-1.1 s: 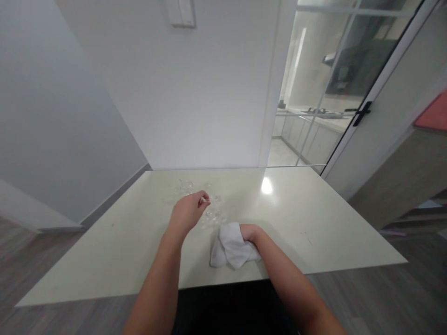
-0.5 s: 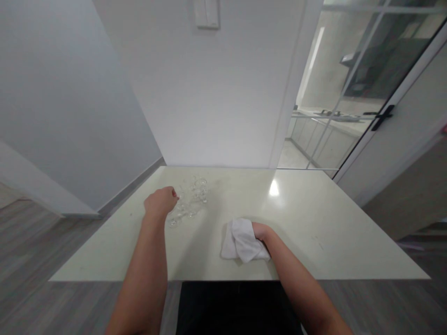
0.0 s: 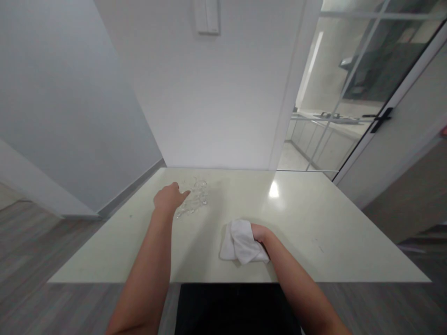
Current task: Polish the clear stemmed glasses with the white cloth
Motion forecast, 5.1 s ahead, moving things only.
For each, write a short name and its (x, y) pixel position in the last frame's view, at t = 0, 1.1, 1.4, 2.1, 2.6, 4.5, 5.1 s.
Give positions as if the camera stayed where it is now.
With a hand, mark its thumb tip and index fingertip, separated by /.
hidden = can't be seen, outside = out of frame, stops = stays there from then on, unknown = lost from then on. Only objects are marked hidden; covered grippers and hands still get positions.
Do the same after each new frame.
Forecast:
clear stemmed glass: hidden hidden hidden hidden (199, 197) (233, 219) (235, 215)
left hand: (189, 192)/(178, 191) (238, 216)/(234, 226) (237, 216)/(236, 224) (236, 217)/(238, 220) (204, 207)/(192, 209) (219, 207)/(227, 216) (220, 206)/(224, 214)
right hand: (234, 239)/(231, 237) (233, 217)/(230, 223) unknown

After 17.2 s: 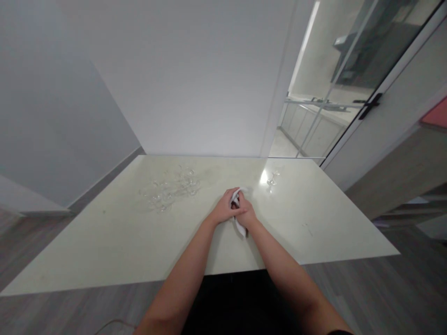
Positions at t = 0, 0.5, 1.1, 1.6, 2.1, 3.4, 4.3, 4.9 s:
white cloth: (239, 212) (237, 214) (234, 198) (244, 199) (245, 201) (245, 205) stops
clear stemmed glass: hidden hidden (187, 182) (187, 182) (186, 182) (239, 198) (236, 199) (235, 198)
left hand: (244, 208)/(240, 189) (231, 192)/(233, 191) (252, 214)/(254, 196) (195, 184)/(181, 183) (196, 183)/(182, 184) (240, 200)/(238, 197) (234, 194)/(229, 195) (226, 191)/(228, 194)
right hand: (233, 206)/(233, 193) (233, 202)/(229, 201) (236, 195)/(231, 193) (266, 190)/(245, 185) (268, 190)/(245, 186) (252, 189)/(252, 189) (238, 196)/(245, 190) (240, 196)/(245, 190)

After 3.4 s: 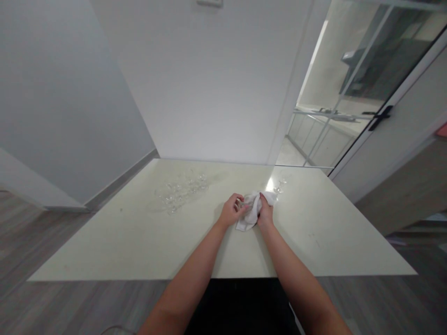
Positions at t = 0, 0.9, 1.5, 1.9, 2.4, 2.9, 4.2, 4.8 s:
white cloth: (251, 210) (248, 211) (248, 210) (249, 213) (247, 209) (246, 216) (248, 229) (247, 225)
left hand: (247, 206)/(245, 202) (241, 200)/(237, 200) (234, 196)/(235, 199) (241, 203)/(240, 203) (231, 195)/(234, 200) (227, 194)/(231, 197) stops
right hand: (259, 195)/(259, 195) (246, 202)/(252, 195) (247, 201)/(252, 196) (252, 197)/(253, 197) (240, 211)/(247, 198) (257, 195)/(249, 198) (242, 211)/(242, 209) (242, 210)/(241, 207)

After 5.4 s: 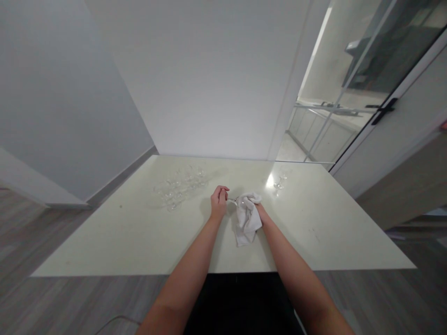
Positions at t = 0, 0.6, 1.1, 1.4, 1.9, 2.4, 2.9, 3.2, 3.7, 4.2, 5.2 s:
white cloth: (247, 218) (247, 207) (241, 218) (241, 222) (241, 222) (240, 224) (240, 220) (245, 203) (243, 207) (245, 207) hidden
clear stemmed glass: (241, 202) (243, 199) (238, 197) (239, 196) (239, 196) (237, 197) (234, 197) (231, 191) (239, 196) (238, 195) (243, 198)
left hand: (225, 189)/(229, 192) (245, 198)/(245, 201) (241, 196)/(239, 190) (240, 194)/(240, 188) (235, 191)/(239, 186) (231, 188)/(235, 186) (227, 186)/(230, 186) (220, 185)/(223, 181) (240, 194)/(233, 182) (227, 187)/(222, 178) (247, 202)/(245, 187)
right hand: (245, 203)/(245, 201) (249, 196)/(250, 194) (237, 208)/(236, 203) (238, 206)/(236, 202) (242, 202)/(238, 204) (237, 206)/(236, 205) (241, 200)/(240, 200) (257, 189)/(248, 190) (249, 195)/(249, 192) (250, 195)/(250, 192) unknown

